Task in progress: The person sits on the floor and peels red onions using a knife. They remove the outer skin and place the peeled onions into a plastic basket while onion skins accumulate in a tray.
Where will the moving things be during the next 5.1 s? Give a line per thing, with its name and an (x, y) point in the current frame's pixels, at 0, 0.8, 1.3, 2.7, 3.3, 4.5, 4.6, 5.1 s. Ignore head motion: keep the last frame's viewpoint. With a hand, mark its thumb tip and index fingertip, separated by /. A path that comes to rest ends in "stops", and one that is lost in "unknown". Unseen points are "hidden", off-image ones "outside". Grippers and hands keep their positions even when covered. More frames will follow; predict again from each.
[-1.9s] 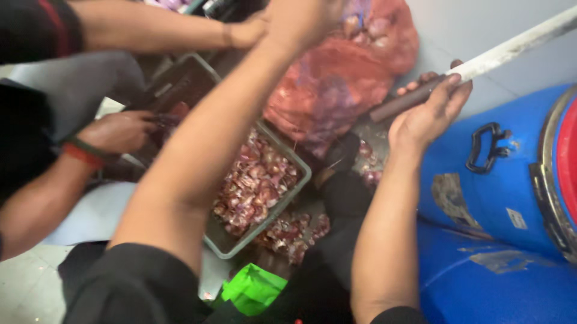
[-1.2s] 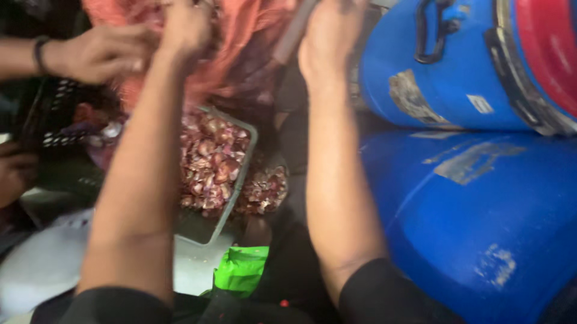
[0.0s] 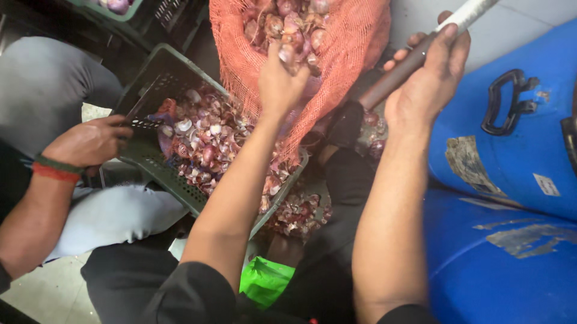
long knife with brown handle: (442, 36) (422, 40) (445, 18) (243, 170) (246, 186) (253, 199) (252, 195) (357, 193)
pale red onion: hidden (295, 37) (246, 79) (277, 183) (273, 205) (273, 214) (241, 272) (241, 272)
left hand: (301, 63)/(287, 44) (300, 50)/(297, 28) (253, 92)/(241, 74) (258, 227)/(252, 202) (233, 252)/(217, 233) (231, 230)/(231, 202) (230, 217)/(240, 194) (225, 200)/(222, 187)
right hand: (457, 29)/(448, 14) (441, 29)/(430, 17) (436, 30)/(426, 27) (240, 227)/(255, 218) (236, 239)/(251, 221) (234, 232)/(244, 216) (235, 221)/(246, 210) (336, 184)/(356, 177)

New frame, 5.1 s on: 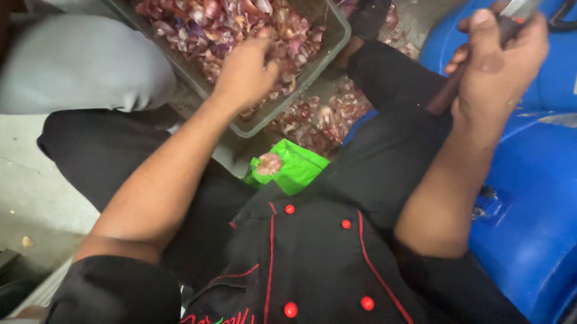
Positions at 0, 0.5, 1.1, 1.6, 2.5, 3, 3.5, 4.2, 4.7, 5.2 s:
long knife with brown handle: (500, 31) (393, 23) outside (319, 5) outside outside (374, 33) (317, 28) (322, 37) (306, 36)
red onion: hidden hidden hidden hidden outside (360, 87) (315, 103) (301, 75) (307, 84) (323, 99)
left hand: (275, 62)/(272, 46) (303, 43)/(323, 62) (297, 42)/(292, 31) (277, 71)/(273, 54) (287, 76)/(290, 62) (319, 92)/(320, 75) (311, 116)/(322, 79) (301, 78)/(310, 54) (307, 84)/(321, 64) (319, 100)/(328, 85)
right hand: (478, 21)/(504, 13) (387, 16)/(388, 18) (420, 59)/(420, 61) (381, 72)/(392, 73) outside (386, 54)/(361, 62) (325, 93)/(320, 68) (336, 103)/(329, 120) (335, 102)/(332, 121) (331, 116)/(328, 124)

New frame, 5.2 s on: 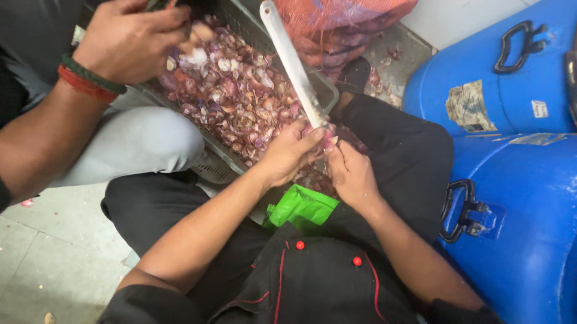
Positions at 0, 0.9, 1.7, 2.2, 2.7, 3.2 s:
long knife with brown handle: (302, 90) (310, 105) (320, 99) (256, 122) (333, 81) (354, 63)
red onion: (323, 138) (322, 140) (326, 140) (297, 116) (288, 117) (326, 110)
left hand: (320, 138)/(325, 126) (326, 135)/(325, 131) (308, 132)/(318, 115) (279, 112)/(298, 101) (268, 103)/(287, 103) (223, 104)/(231, 94)
right hand: (332, 151)/(330, 159) (331, 151)/(324, 161) (331, 147)/(322, 161) (308, 171)/(307, 163) (312, 128)/(323, 115) (321, 120)/(339, 96)

